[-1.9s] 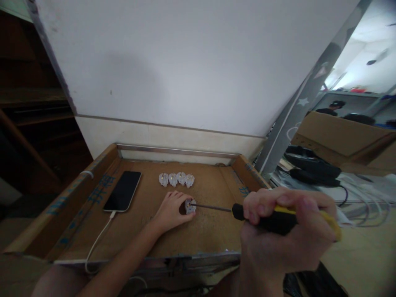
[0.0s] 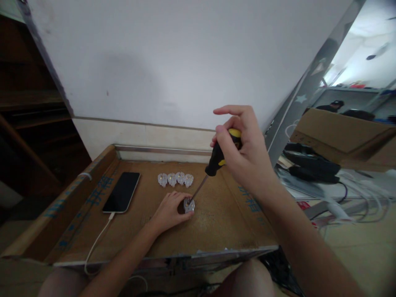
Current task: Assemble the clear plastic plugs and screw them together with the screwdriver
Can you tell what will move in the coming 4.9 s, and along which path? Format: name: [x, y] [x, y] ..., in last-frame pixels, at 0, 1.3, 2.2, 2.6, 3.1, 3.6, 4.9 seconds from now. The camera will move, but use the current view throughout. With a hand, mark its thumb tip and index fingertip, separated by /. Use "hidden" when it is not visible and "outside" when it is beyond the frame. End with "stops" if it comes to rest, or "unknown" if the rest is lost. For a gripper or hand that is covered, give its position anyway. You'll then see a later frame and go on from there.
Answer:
right hand: [215, 127]/[213, 117] [213, 123]/[213, 112] [212, 119]/[219, 140] [215, 113]/[212, 146] [208, 146]/[205, 148] [211, 159]/[199, 141] [207, 164]/[195, 149]

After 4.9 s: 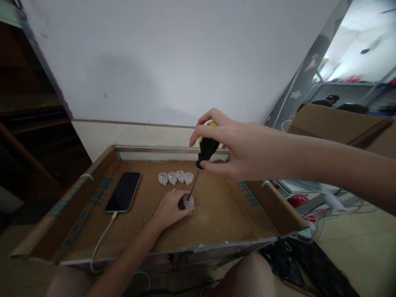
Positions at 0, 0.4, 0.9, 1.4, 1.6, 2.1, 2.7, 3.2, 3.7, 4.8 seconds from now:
black and yellow screwdriver: [202, 163] [205, 162] [205, 158] [203, 162] [204, 161] [204, 161] [210, 151] [242, 202] [238, 205] [238, 205]
clear plastic plug cover: [189, 200] [188, 200] [189, 201] [189, 201] [188, 201] [188, 201] [189, 202] [189, 202] [189, 202] [193, 186]
small metal screw: hidden hidden hidden hidden hidden hidden [184, 187] [179, 183] [173, 203] hidden
left hand: [192, 208]/[191, 195] [192, 208]/[190, 195] [192, 208]/[190, 195] [192, 208]/[190, 195] [192, 208]/[190, 195] [192, 208]/[190, 194] [181, 192]/[183, 186] [176, 190]/[180, 181] [171, 186]/[172, 177] [191, 199]/[189, 181]
right hand: [204, 160]/[193, 146] [204, 151]/[198, 136] [201, 156]/[197, 137] [204, 156]/[193, 138] [202, 154]/[193, 134] [206, 151]/[194, 131] [220, 138]/[208, 107] [254, 215]/[263, 217] [215, 210]/[214, 199] [191, 186]/[192, 181]

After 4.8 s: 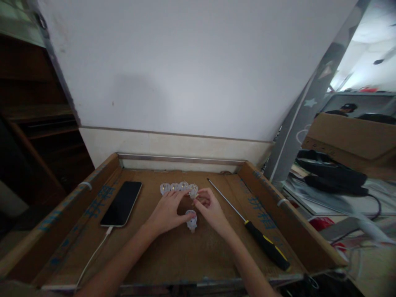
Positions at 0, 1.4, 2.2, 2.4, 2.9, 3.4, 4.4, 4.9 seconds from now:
left hand: [194, 216]/[192, 194] [183, 205]/[185, 201] [183, 198]/[185, 198] [183, 199]/[187, 198] [184, 199]/[188, 197] [186, 197]/[187, 195] stops
right hand: [194, 200]/[196, 194] [208, 197]/[210, 193] [198, 198]/[201, 188] [194, 201]/[196, 190] [193, 202]/[195, 191] stops

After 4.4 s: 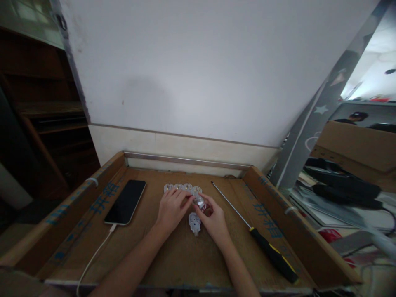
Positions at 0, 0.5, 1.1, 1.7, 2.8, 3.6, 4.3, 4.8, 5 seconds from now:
clear plastic plug cover: [199, 201] [200, 201] [201, 201] [202, 202] [200, 201] [201, 202] [212, 198] [209, 199] [206, 201]
left hand: [192, 197]/[190, 198] [193, 197]/[191, 199] [193, 198]/[191, 200] [194, 198]/[192, 200] [193, 200]/[193, 199] [193, 201]/[195, 199] [194, 205]/[198, 206] [190, 204]/[195, 202] [191, 202]/[197, 197]
right hand: [195, 206]/[198, 194] [195, 204]/[198, 194] [199, 203]/[200, 193] [198, 204]/[198, 193] [197, 205]/[198, 194] [196, 204]/[198, 194] [207, 197]/[211, 190] [203, 200]/[209, 191] [200, 203]/[205, 190]

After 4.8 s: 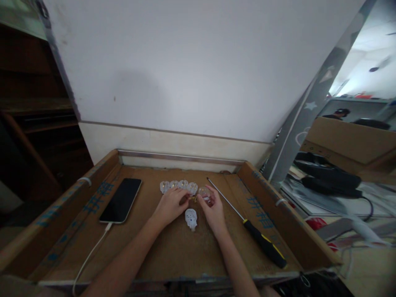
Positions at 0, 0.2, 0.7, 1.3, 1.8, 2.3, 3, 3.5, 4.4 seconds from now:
left hand: [185, 200]/[190, 197] [187, 198]/[193, 193] [191, 200]/[199, 193] [189, 201]/[201, 195] [185, 194]/[191, 188] [198, 202]/[194, 199] [191, 191]/[192, 191] [196, 194]/[197, 195] [198, 194]/[197, 192]
right hand: [199, 195]/[204, 186] [196, 199]/[200, 186] [195, 200]/[198, 186] [195, 202]/[197, 187] [198, 196]/[203, 185] [205, 191]/[207, 187] [199, 195]/[206, 184] [196, 198]/[201, 185] [194, 200]/[196, 185]

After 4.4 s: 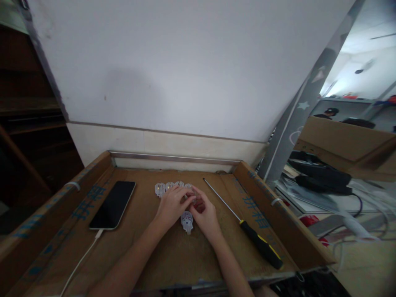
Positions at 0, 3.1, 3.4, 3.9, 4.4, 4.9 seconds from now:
white plastic plug body: [187, 222] [187, 222] [187, 222] [187, 222] [185, 213] [186, 208]
clear plastic plug cover: [194, 198] [193, 195] [193, 196] [195, 204] [195, 204] [190, 206]
left hand: [193, 196]/[193, 194] [169, 200]/[167, 187] [192, 193]/[193, 187] [191, 202]/[192, 191] [188, 229]/[188, 207] [190, 219]/[189, 200]
right hand: [190, 203]/[192, 187] [192, 201]/[195, 188] [194, 198]/[194, 188] [197, 195]/[193, 197] [196, 195]/[197, 198] [190, 199]/[191, 203]

